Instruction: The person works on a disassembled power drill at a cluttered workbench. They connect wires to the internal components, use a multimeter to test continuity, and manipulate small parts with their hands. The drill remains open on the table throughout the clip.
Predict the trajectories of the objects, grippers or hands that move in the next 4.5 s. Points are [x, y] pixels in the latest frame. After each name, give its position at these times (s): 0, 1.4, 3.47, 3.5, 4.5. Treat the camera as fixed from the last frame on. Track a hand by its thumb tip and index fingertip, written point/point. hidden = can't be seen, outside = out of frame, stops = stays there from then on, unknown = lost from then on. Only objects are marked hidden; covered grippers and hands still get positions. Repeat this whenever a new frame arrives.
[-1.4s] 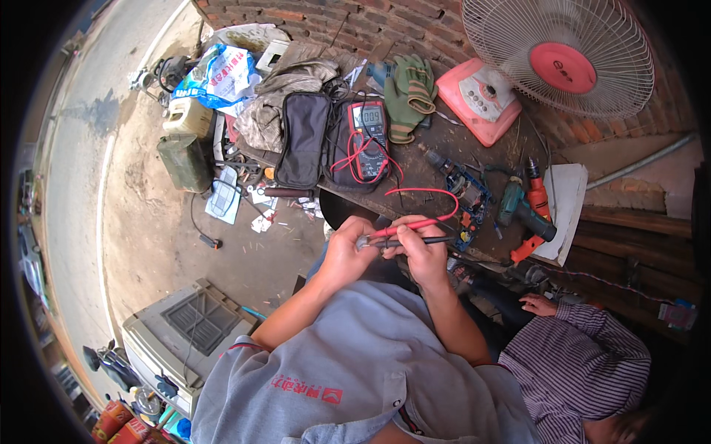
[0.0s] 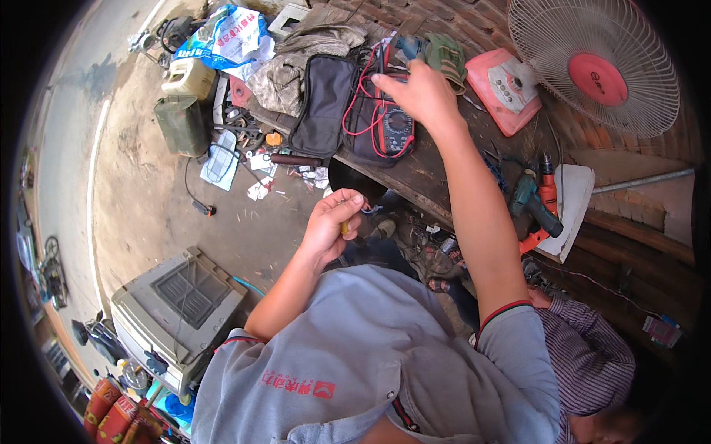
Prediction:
black power cord with red and blue wire ends: [362, 206] [438, 266] [440, 285] [441, 285] [453, 285]
left hand: [359, 196]/[360, 201] [433, 274]/[433, 273] [434, 294]/[438, 287] [435, 294]/[439, 287] [447, 277]/[449, 272]
right hand: [382, 80]/[406, 80] [467, 263]/[459, 260] [442, 301]/[444, 289] [449, 300]/[451, 287] [478, 293]/[474, 285]

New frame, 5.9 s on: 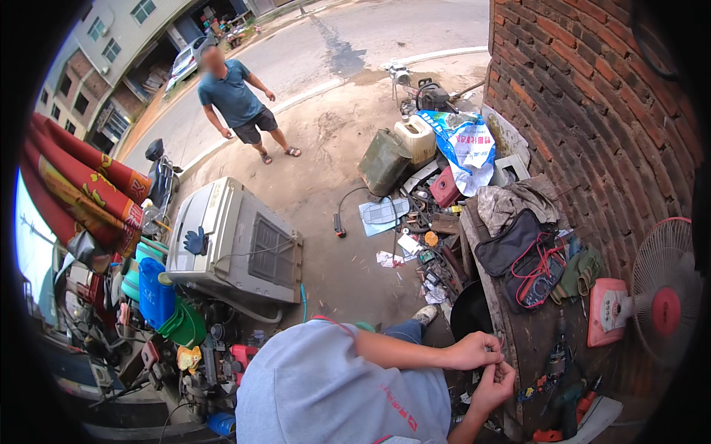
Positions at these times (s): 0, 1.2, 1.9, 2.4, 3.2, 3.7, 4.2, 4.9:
black power cord with red and blue wire ends: [497, 361] [493, 391] [478, 379] [461, 381] [467, 303] [462, 346] [522, 385] [508, 386]
wire stripper pliers: hidden hidden hidden hidden [373, 331] [357, 329] [407, 409] [527, 423]
left hand: [502, 356]/[495, 358] [483, 389]/[488, 388] [472, 377]/[465, 377] [458, 375]/[452, 370] [462, 301]/[457, 296] [453, 349]/[444, 335] [512, 375]/[509, 384] [497, 389]/[500, 389]
right hand: [495, 361]/[497, 359] [509, 397]/[505, 396] [437, 383]/[432, 384] [345, 319]/[346, 316] [378, 332]/[374, 330] [359, 329]/[359, 327] [397, 413]/[410, 408] [510, 405]/[524, 405]

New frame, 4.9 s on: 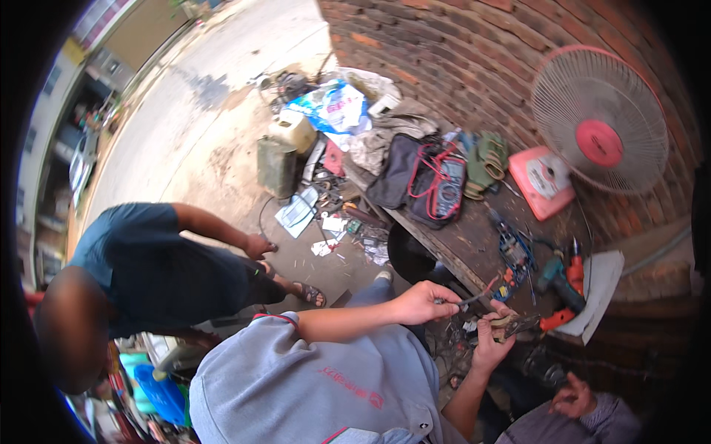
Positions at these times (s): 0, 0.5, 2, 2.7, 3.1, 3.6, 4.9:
black power cord with red and blue wire ends: [467, 301] [454, 300] [520, 339] [494, 318] [493, 320] [489, 327] [495, 335]
wire stripper pliers: [513, 325] [504, 273] [477, 366] [485, 341] stops
left hand: [456, 310]/[461, 307] [444, 308]/[450, 307] [511, 335]/[509, 333] [496, 328]/[491, 327] stops
right hand: [481, 318]/[497, 310] [476, 283]/[484, 268] [466, 356]/[476, 354] [469, 342]/[475, 336] [472, 340]/[477, 336] [469, 337]/[466, 337] [475, 338]/[492, 339]

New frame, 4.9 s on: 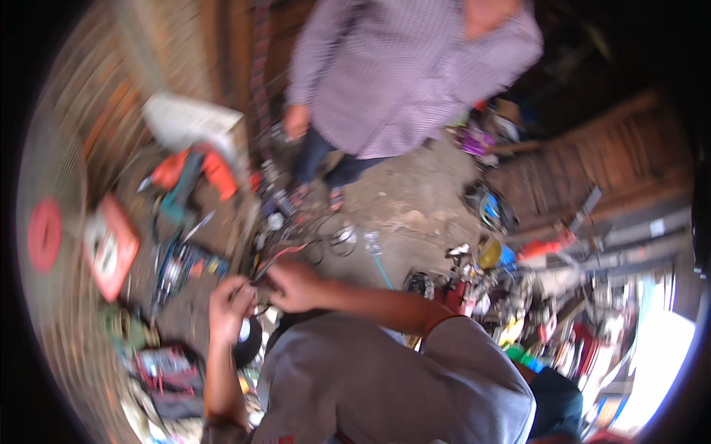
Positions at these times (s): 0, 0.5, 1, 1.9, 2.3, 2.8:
black power cord with red and blue wire ends: [256, 277] [275, 268] [274, 267] [227, 353] [225, 366] [225, 372]
wire stripper pliers: [270, 283] [282, 280] [249, 250] [211, 312] [206, 330] [217, 335]
left hand: [251, 287]/[254, 293] [273, 274]/[269, 273] [259, 279]/[265, 291] [227, 354]/[233, 343] [233, 377]/[238, 361] [228, 382]/[238, 366]
right hand: [270, 292]/[263, 273] [285, 295]/[289, 281] [253, 264]/[247, 246] [217, 328]/[215, 333] [213, 348]/[216, 345] [212, 313]/[192, 326]

